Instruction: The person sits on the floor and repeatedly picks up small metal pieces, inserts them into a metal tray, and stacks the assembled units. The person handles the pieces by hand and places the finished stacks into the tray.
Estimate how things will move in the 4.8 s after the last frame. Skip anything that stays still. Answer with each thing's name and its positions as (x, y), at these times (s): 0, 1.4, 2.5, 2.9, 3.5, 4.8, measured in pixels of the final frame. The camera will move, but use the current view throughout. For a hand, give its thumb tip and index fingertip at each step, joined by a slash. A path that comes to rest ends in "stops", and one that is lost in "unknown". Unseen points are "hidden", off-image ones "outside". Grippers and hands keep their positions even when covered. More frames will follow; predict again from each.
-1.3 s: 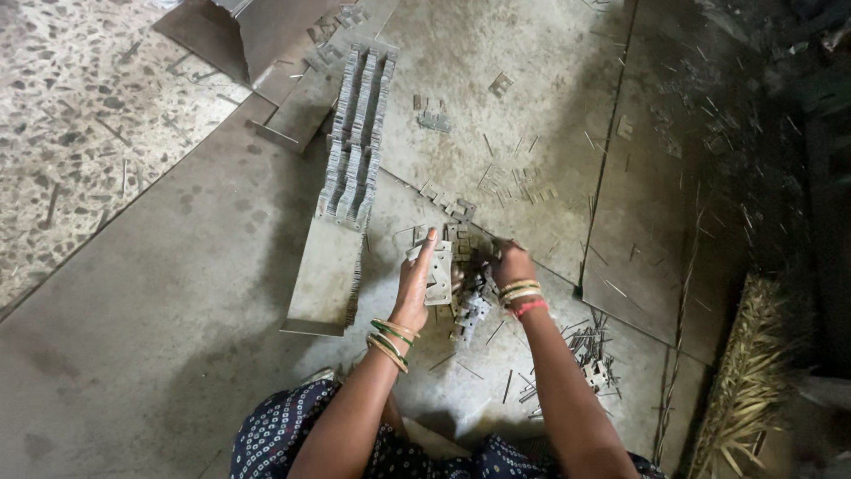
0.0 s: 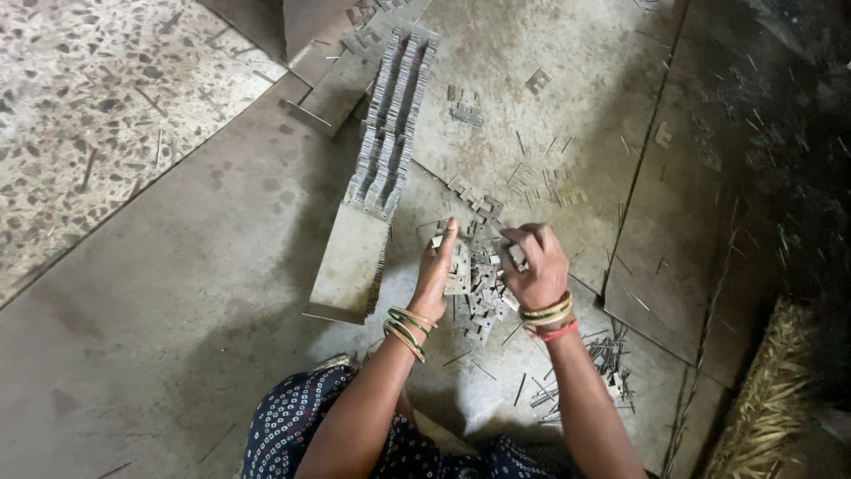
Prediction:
left hand: (452, 227)/(460, 233) (464, 233)/(463, 234) (481, 241)/(484, 248) (479, 242)/(477, 240) (486, 249)/(488, 247) (479, 258)/(490, 255)
right hand: (502, 245)/(508, 232) (517, 296)/(525, 283) (535, 271)/(529, 271) (531, 277)/(532, 272) (482, 310)/(503, 300) (527, 271)/(525, 259)

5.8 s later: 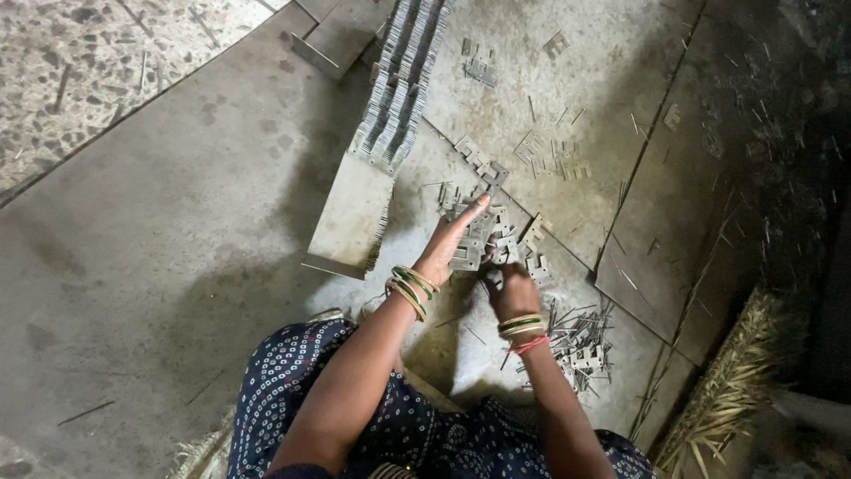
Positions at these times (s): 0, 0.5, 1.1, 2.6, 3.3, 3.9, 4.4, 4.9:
left hand: (484, 202)/(491, 213) (480, 205)/(480, 207) (478, 197)/(486, 214) (484, 204)/(487, 201) (479, 197)/(482, 206) (474, 198)/(477, 203) stops
right hand: (489, 274)/(498, 265) (526, 257)/(515, 236) (513, 251)/(513, 245) (522, 241)/(531, 229) (513, 252)/(516, 249) (528, 272)/(541, 276) (508, 231)/(517, 225) (523, 224)/(541, 233)

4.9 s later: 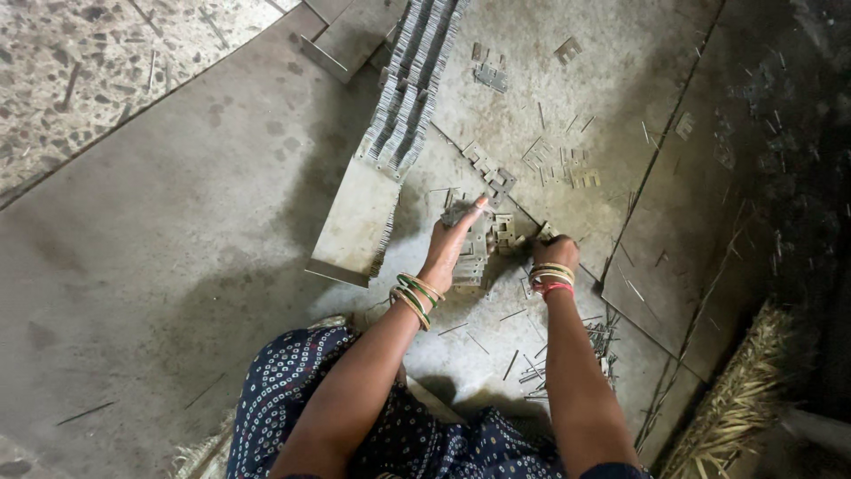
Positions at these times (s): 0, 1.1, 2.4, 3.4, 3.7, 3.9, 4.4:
left hand: (480, 207)/(481, 211) (476, 201)/(480, 202) (483, 206)/(484, 210) (471, 198)/(478, 194) (472, 195)/(479, 197) (477, 197)/(482, 195) (496, 219)/(489, 206)
right hand: (529, 231)/(547, 241) (531, 245)/(534, 245) (532, 299)/(541, 276) (468, 290)/(472, 281) (506, 264)/(500, 256) (521, 257)/(507, 244) (499, 247)/(500, 229)

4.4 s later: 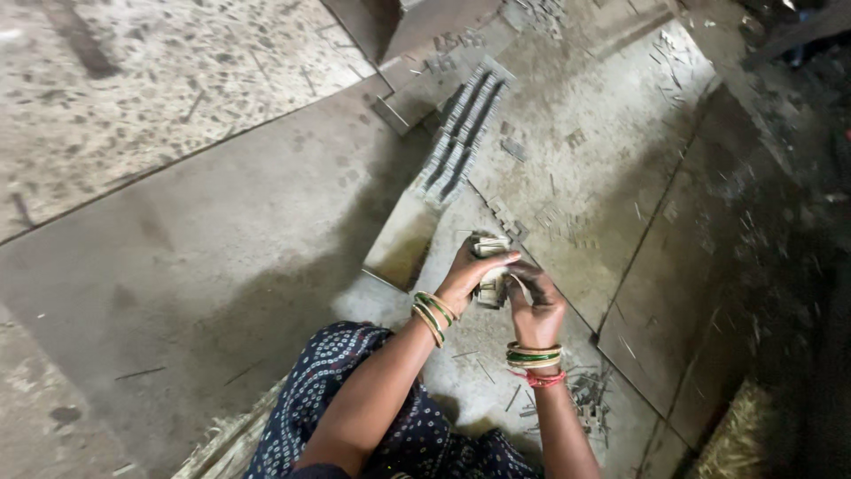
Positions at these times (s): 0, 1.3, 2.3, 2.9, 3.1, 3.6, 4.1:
stack of E-shaped metal plates: (491, 270) (413, 251) (407, 253) (409, 251) (409, 247) (409, 250) (430, 207)
left hand: (513, 259)/(507, 249) (425, 228)/(407, 219) (386, 196)/(410, 201) (390, 200)/(410, 197) (381, 188)/(409, 191) (385, 195)/(412, 191) (381, 196)/(382, 175)
right hand: (512, 285)/(515, 268) (400, 280)/(439, 224) (398, 281)/(432, 239) (397, 273)/(447, 225) (400, 272)/(448, 226) (384, 277)/(441, 226) (404, 235)/(426, 190)

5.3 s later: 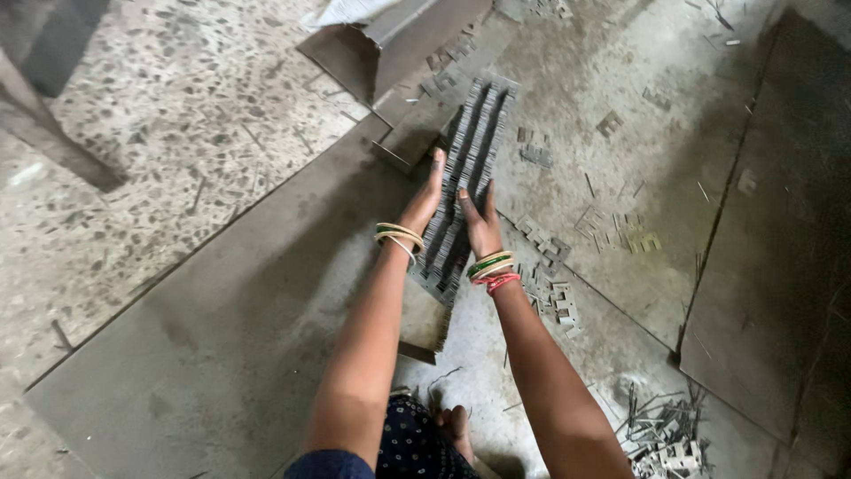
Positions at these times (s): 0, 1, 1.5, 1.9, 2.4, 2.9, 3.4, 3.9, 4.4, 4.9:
small stack of E-shaped metal plates: hidden hidden hidden (517, 306) (510, 290) (531, 317) (546, 327) (548, 311) (550, 322) (543, 337)
left hand: (440, 144)/(445, 140) (494, 275)/(516, 265) (512, 262)/(517, 265) (515, 261)/(521, 271) (523, 271)/(516, 271) (552, 315)/(551, 307) (563, 322)/(564, 315) (566, 310)/(567, 297) (555, 290)/(557, 290) (543, 290)/(560, 301)
right hand: (459, 184)/(491, 172) (580, 324)/(589, 304) (551, 308)/(558, 302) (548, 295)/(551, 298) (521, 315)/(534, 311) (568, 345)/(574, 334) (575, 366)/(581, 352) (678, 412)/(708, 405) (706, 395)/(714, 391) (626, 334)/(628, 314)

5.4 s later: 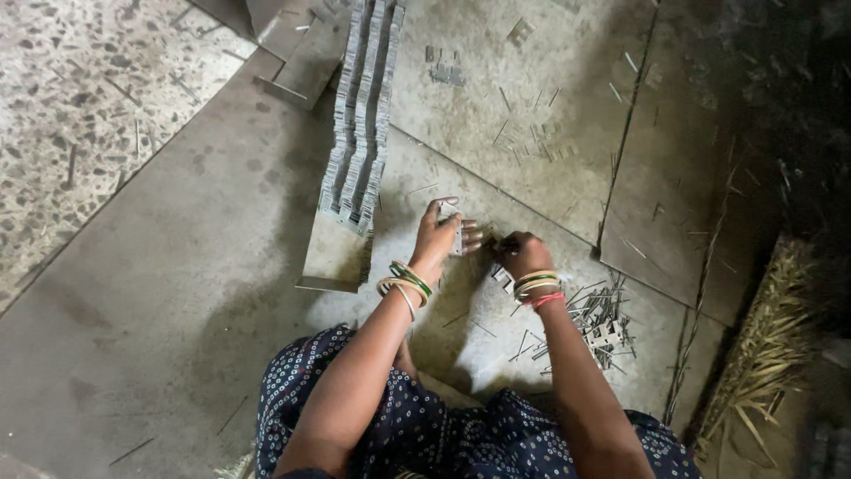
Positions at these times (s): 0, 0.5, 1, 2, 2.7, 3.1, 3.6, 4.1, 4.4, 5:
small stack of E-shaped metal plates: (452, 230) (461, 241) (462, 249) (451, 227) (451, 227) (450, 224) (430, 215) (430, 212) (425, 209) (377, 178)
left hand: (461, 214)/(458, 200) (454, 193)/(473, 213) (469, 208)/(470, 212) (461, 209)/(453, 204) (462, 210)/(455, 207) (453, 194)/(453, 194) (430, 180)/(434, 189) (422, 178)/(426, 184) (424, 175)/(423, 185) (355, 149)/(360, 146)
right hand: (491, 246)/(499, 238) (510, 278)/(520, 264) (497, 251)/(502, 238) (501, 292)/(501, 267) (504, 271)/(506, 259) (496, 240)/(505, 225) (484, 215)/(489, 208) (461, 233)/(471, 229) (471, 210)/(477, 207) (444, 211)/(452, 202)

